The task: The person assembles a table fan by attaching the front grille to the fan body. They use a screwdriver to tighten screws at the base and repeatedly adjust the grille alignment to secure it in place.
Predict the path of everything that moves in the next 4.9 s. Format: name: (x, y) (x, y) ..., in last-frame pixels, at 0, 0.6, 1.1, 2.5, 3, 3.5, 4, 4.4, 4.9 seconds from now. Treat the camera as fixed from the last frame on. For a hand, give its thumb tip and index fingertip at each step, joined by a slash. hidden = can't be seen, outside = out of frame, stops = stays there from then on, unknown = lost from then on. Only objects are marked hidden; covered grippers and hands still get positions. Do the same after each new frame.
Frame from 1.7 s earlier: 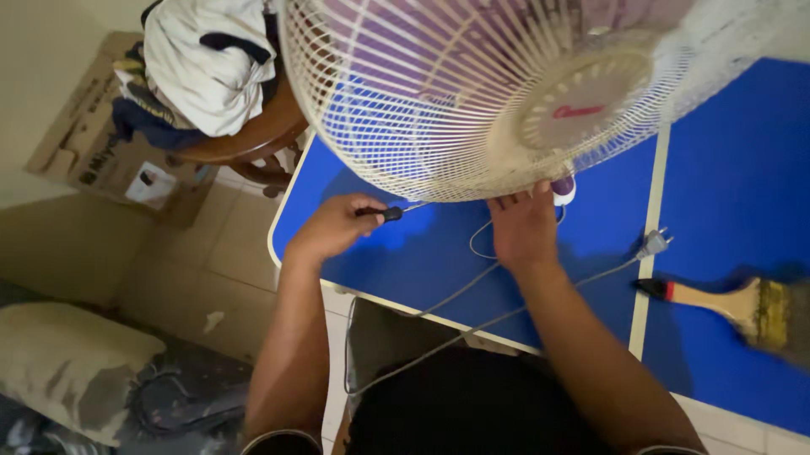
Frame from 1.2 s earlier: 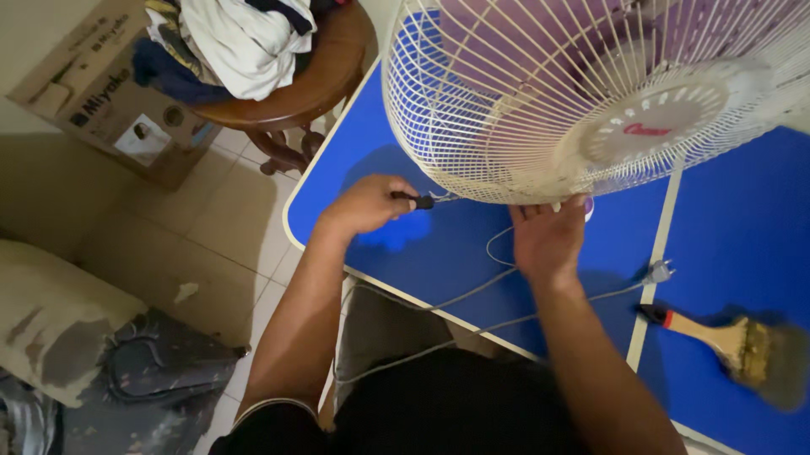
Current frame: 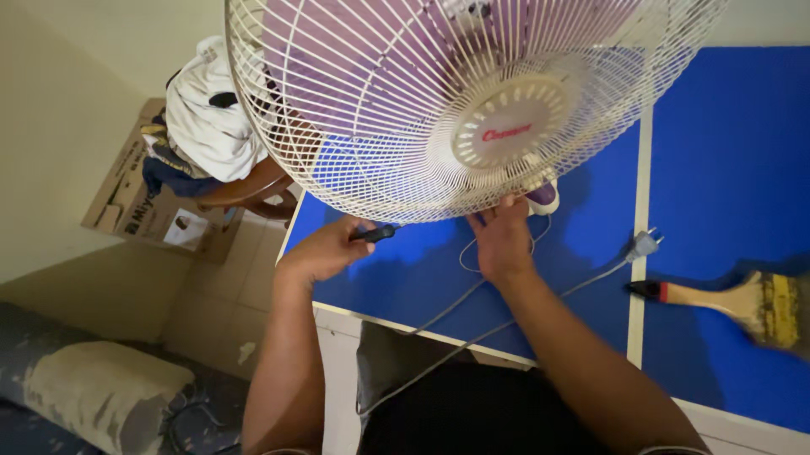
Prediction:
white table fan with purple blades: (471, 91) (469, 93) (474, 91) (460, 91) (467, 86) (495, 88) (515, 84) (519, 83) (512, 89)
left hand: (373, 247)/(372, 230) (368, 243)/(371, 229) (367, 242)/(374, 229) (360, 228)/(371, 236) (363, 232)/(374, 231) (362, 233)/(372, 231) (367, 234)/(379, 233) (365, 233)/(378, 232) (369, 240)/(380, 235)
right hand: (511, 195)/(505, 178) (515, 193)/(507, 175) (513, 193)/(508, 177) (510, 192)/(509, 177) (510, 190)/(512, 175) (522, 192)/(507, 174) (529, 187)/(512, 170) stops

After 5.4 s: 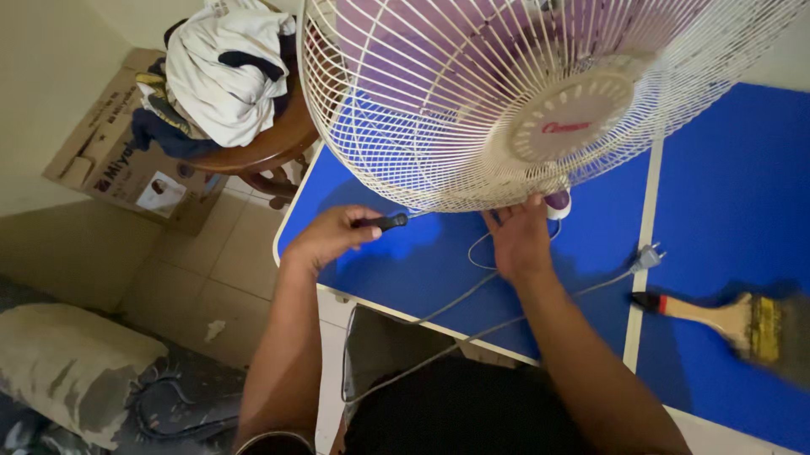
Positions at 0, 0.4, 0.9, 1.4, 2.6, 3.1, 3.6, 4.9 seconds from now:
black and red screwdriver: (399, 220) (397, 220) (397, 220) (395, 222) (396, 224) (394, 224) (394, 222) (402, 238)
left hand: (375, 236)/(380, 224) (378, 224)/(385, 222) (385, 233)/(385, 225) (377, 238)/(384, 222) (386, 227)/(385, 233) (386, 239)/(384, 224) (383, 226)/(381, 226) (389, 249)/(389, 237)

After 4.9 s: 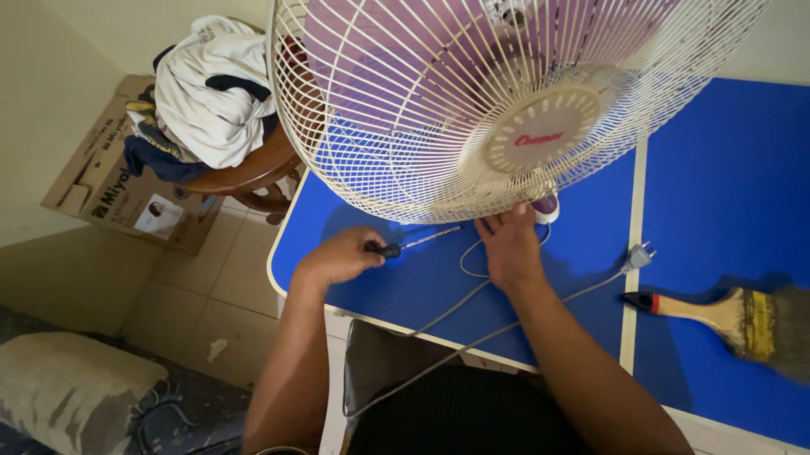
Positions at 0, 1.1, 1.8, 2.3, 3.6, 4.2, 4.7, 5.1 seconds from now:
black and red screwdriver: (395, 250) (562, 251) (597, 244) (606, 245) (761, 233) stops
wooden-handled paintbrush: (725, 317) (725, 317) (725, 317) (736, 315) outside outside stops
left hand: (382, 262)/(383, 250) (539, 283)/(537, 261) (577, 272)/(577, 260) (592, 275)/(591, 252) (750, 288)/(764, 242) (556, 253)/(556, 234) (426, 230)/(406, 192) (414, 222)/(389, 184)
right hand: (525, 204)/(507, 184) (564, 243)/(558, 246) (592, 230)/(602, 236) (646, 281)/(665, 284) (794, 299)/(795, 288) (601, 236)/(626, 213) (520, 222)/(542, 183) (506, 221)/(527, 180)

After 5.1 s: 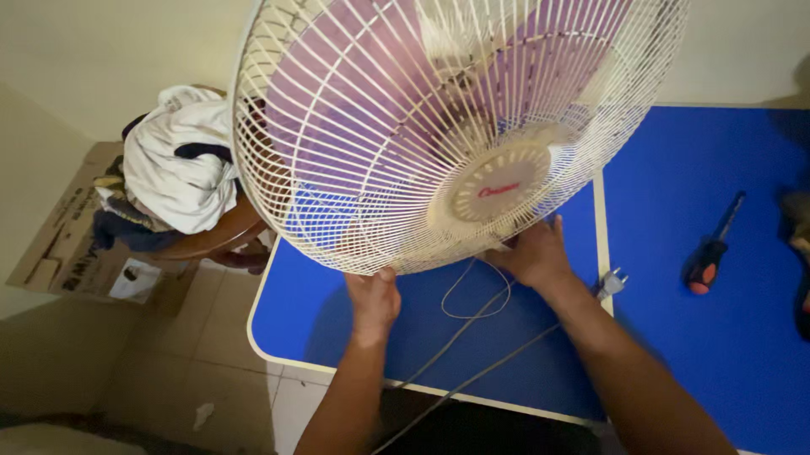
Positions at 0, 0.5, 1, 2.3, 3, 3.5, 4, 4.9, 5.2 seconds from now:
white table fan with purple blades: (453, 136) (464, 128) (462, 136) (445, 126) (444, 119) (439, 110) (433, 130) (442, 127) (434, 132)
left hand: (388, 268)/(360, 230) (384, 263)/(360, 224) (386, 269)/(364, 221) (309, 224)/(225, 136) (314, 193)/(243, 124) (321, 180)/(233, 104) (321, 185)/(221, 105) (251, 231)/(209, 191) (412, 286)/(406, 278)
right hand: (479, 256)/(495, 214) (475, 256)/(489, 208) (474, 255)/(490, 219) (582, 162)/(624, 140) (594, 152)/(560, 118) (597, 147)/(567, 121) (487, 254)/(494, 252) (464, 266)/(465, 248) (482, 243)/(482, 223)

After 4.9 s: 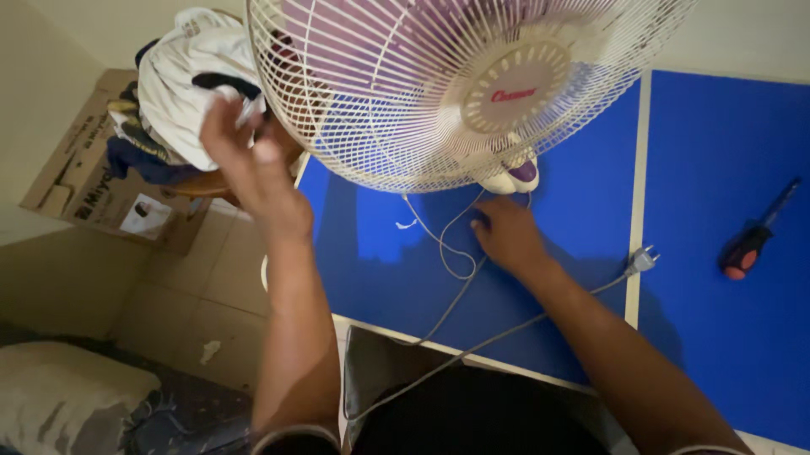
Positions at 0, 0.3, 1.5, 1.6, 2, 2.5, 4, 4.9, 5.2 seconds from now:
grey power cord with plug: (487, 343) (487, 343) (487, 343) (487, 343) (478, 298) (452, 275) (456, 251) (468, 236) (462, 243)
thin white pull string: (443, 249) (443, 249) (406, 213) (430, 228) stops
left hand: (262, 146)/(222, 110) (420, 238)/(414, 229) (433, 262)/(420, 246) (462, 325)/(450, 276) (441, 309)/(454, 287) (410, 309)/(425, 286) (425, 240)/(406, 184) (452, 250)/(453, 224) (451, 257)/(452, 231)
right hand: (474, 224)/(476, 205) (494, 200)/(496, 179) (505, 229)/(507, 210) (512, 263)/(507, 229) (517, 294)/(504, 276) (480, 264)/(484, 258) (525, 250)/(531, 231) (513, 239)/(517, 231) (518, 247)/(520, 225)

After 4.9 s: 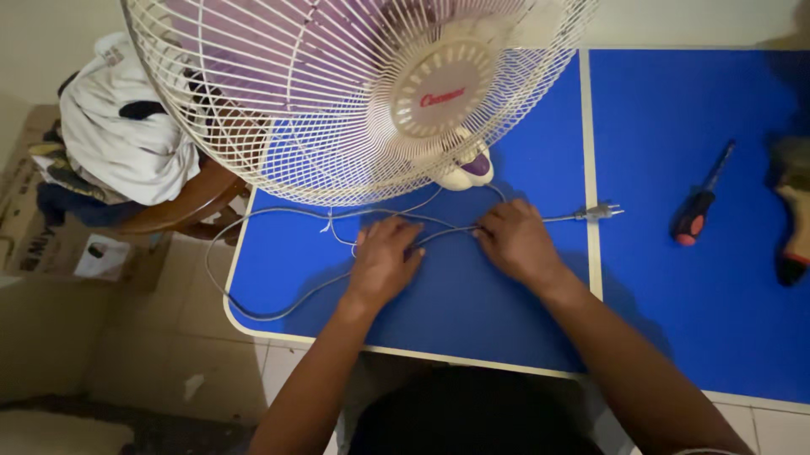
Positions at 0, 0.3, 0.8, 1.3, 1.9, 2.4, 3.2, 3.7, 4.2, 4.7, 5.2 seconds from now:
white table fan with purple blades: (377, 82) (377, 82) (377, 82) (377, 82) (377, 82) (388, 70) (405, 72) (398, 75) (415, 60) (402, 71) (403, 72)
black and red screwdriver: (702, 200) (702, 200) (728, 199) (594, 221) (396, 248) (258, 195) (242, 162) (256, 200) (357, 260) (374, 232) (364, 232)
left hand: (418, 255)/(416, 228) (418, 262)/(416, 235) (572, 268)/(577, 248) (588, 234)/(589, 228) (422, 247)/(415, 220) (293, 188)/(235, 166) (297, 167)/(228, 124) (239, 217)/(198, 175) (350, 265)/(342, 275) (374, 234)/(368, 237) (371, 240)/(367, 219)
right hand: (477, 237)/(480, 228) (482, 245)/(481, 222) (698, 212)/(732, 210) (576, 253)/(588, 229) (518, 164)/(516, 152) (520, 132)/(493, 119) (535, 106)/(499, 97) (533, 110)/(497, 101) (533, 122)/(501, 111) (473, 173)/(444, 179) (484, 167)/(435, 168)

